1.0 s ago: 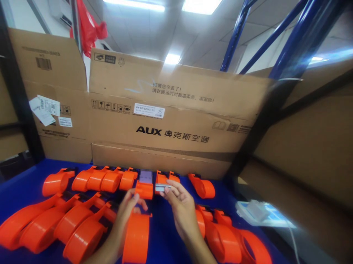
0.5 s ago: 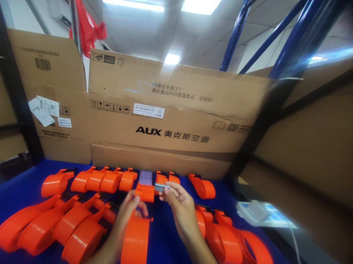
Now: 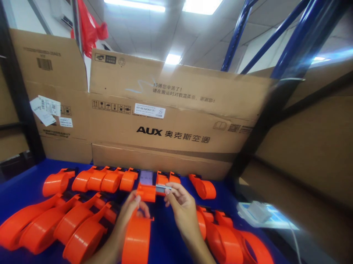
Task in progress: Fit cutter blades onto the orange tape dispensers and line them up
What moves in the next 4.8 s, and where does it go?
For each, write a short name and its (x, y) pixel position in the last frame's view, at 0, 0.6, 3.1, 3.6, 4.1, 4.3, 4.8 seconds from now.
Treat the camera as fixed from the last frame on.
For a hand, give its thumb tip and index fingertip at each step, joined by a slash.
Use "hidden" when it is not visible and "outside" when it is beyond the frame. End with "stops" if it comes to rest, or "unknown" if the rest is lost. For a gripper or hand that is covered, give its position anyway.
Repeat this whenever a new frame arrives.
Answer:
orange tape dispenser: (138, 228) (143, 229) (140, 236) (139, 234) (144, 230) (144, 230) (145, 234)
silver metal cutter blade: (163, 189) (160, 189) (151, 191) (150, 189) (149, 189) (146, 189) (148, 191)
black plastic blade cover: hidden hidden hidden hidden (165, 179) (159, 188) (152, 197)
left hand: (143, 193)/(144, 207) (143, 195)/(143, 197) (141, 201)/(147, 207) (141, 199)/(145, 206) (145, 199)/(146, 199) (145, 200)/(145, 199) (147, 205)/(147, 196)

